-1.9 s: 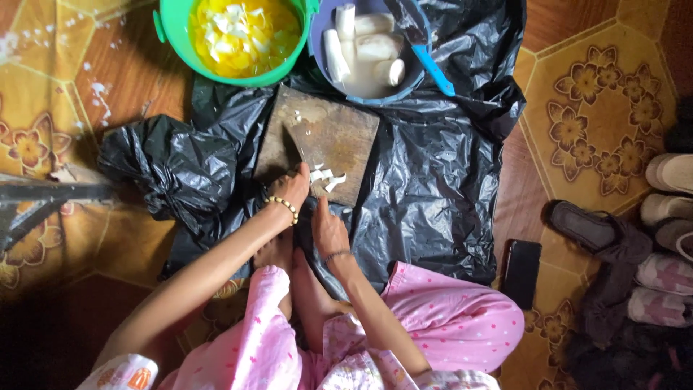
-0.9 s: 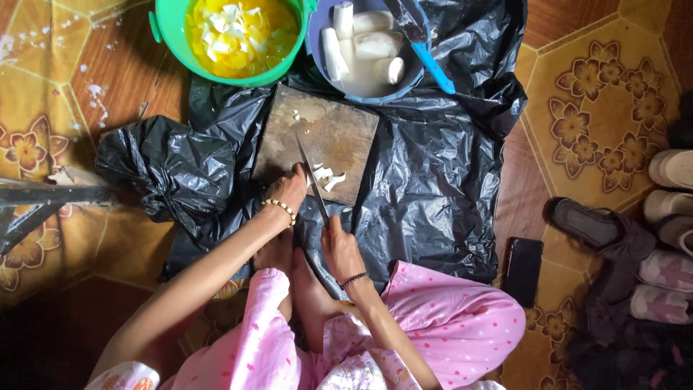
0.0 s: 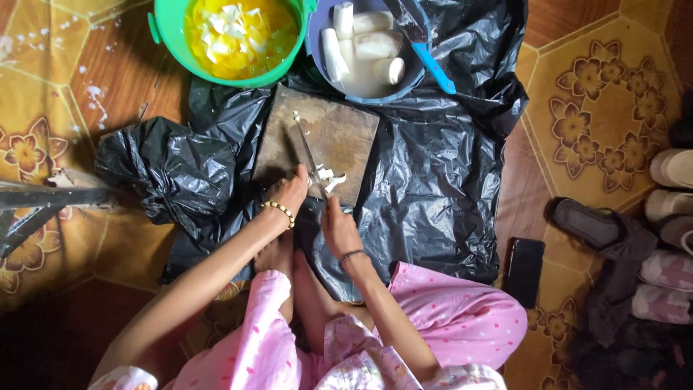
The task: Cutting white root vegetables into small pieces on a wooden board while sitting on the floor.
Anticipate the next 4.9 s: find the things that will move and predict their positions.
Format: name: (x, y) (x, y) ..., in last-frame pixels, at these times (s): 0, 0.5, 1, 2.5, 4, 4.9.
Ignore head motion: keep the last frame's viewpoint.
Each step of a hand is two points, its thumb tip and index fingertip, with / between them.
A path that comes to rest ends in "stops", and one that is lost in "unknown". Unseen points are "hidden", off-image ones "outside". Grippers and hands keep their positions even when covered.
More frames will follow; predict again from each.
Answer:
red-handled kitchen knife: (316, 173) (314, 183) (330, 178) (323, 185) (324, 188) (314, 166)
right hand: (325, 213)/(328, 211) (322, 220)/(323, 220) (335, 215)/(339, 212) (327, 221)/(329, 217) (329, 227)/(333, 225) (320, 199)/(323, 194)

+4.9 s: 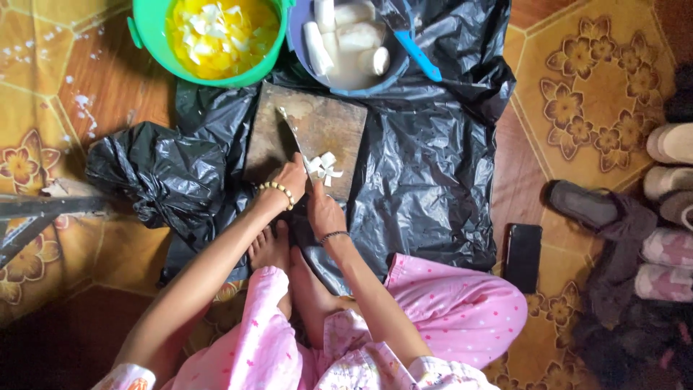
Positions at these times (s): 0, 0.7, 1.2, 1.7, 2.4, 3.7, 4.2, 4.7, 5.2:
red-handled kitchen knife: (305, 166) (311, 191) (301, 190) (295, 195) (314, 182) (310, 194) (340, 188) (325, 174) (309, 171)
peeled white root chunk: (302, 167) (290, 189) (289, 186) (290, 184) (291, 187) (294, 188) (300, 183) (292, 189) (295, 186)
left hand: (301, 177)/(297, 165) (291, 202)/(285, 192) (291, 202)/(285, 188) (289, 196)/(287, 193) (291, 202)/(284, 192) (296, 202)/(287, 185) (302, 192)/(304, 179) (298, 180)/(294, 179) (296, 176)/(290, 177)
right hand: (313, 198)/(315, 194) (315, 226)/(319, 225) (308, 225)/(312, 227) (305, 226)/(306, 219) (319, 216)/(324, 215) (318, 205)/(314, 202) (337, 208)/(340, 209) (303, 210)/(323, 203) (291, 204)/(311, 195)

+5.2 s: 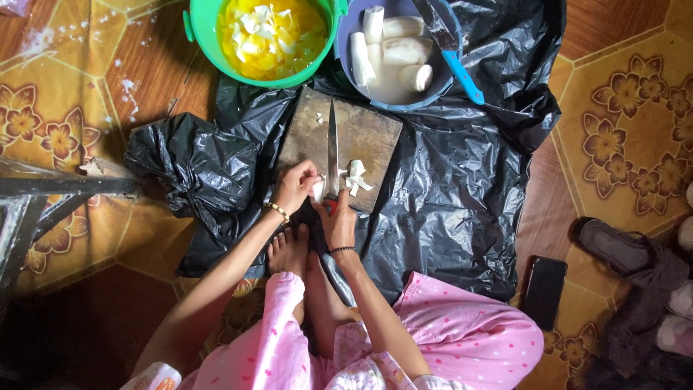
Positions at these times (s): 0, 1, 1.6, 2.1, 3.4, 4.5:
red-handled kitchen knife: (334, 175) (364, 221) (368, 219) (340, 217) (351, 198) (336, 166)
peeled white root chunk: (317, 188) (314, 194) (325, 200) (322, 186) (320, 190) (305, 185)
left hand: (320, 178)/(314, 179) (320, 173)/(304, 160) (321, 206)/(320, 189) (323, 195)/(326, 192) (319, 196)/(320, 184) (303, 196)/(294, 175)
right hand: (313, 206)/(333, 199) (358, 246)/(357, 245) (365, 252)/(368, 249) (345, 253)/(350, 252) (350, 230)/(354, 233) (339, 194)/(345, 186)

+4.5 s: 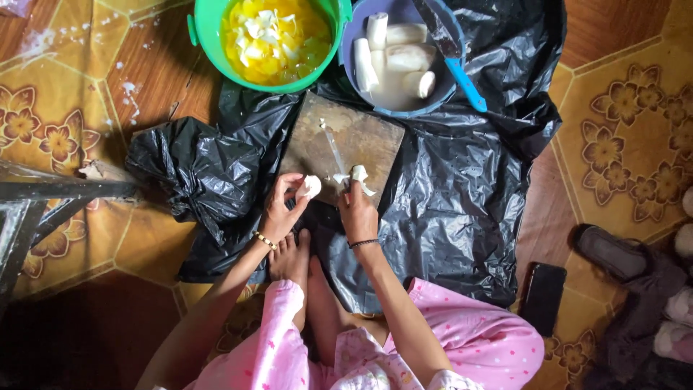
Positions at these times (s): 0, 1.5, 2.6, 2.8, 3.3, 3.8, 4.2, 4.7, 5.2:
red-handled kitchen knife: (341, 168) (321, 194) (381, 210) (380, 216) (381, 227) (380, 229) (376, 230) (341, 226) (340, 223)
peeled white root chunk: (311, 186) (294, 186) hidden hidden hidden (301, 190) (301, 190) (311, 196) (318, 190)
left hand: (308, 197)/(300, 176) (304, 189)/(293, 182) (328, 183)/(330, 176) (324, 174)/(327, 173) (320, 171)/(322, 164) (337, 118)/(337, 115) (399, 71)/(400, 57) (311, 203)/(312, 189) (320, 200)/(323, 196)
right hand: (344, 196)/(350, 188) (330, 221)/(335, 220) (373, 236)/(374, 239) (374, 244)/(374, 250) (375, 255)/(374, 258) (374, 257)/(376, 257) (371, 259)/(372, 266) (344, 257)/(349, 260) (347, 252)/(352, 255)

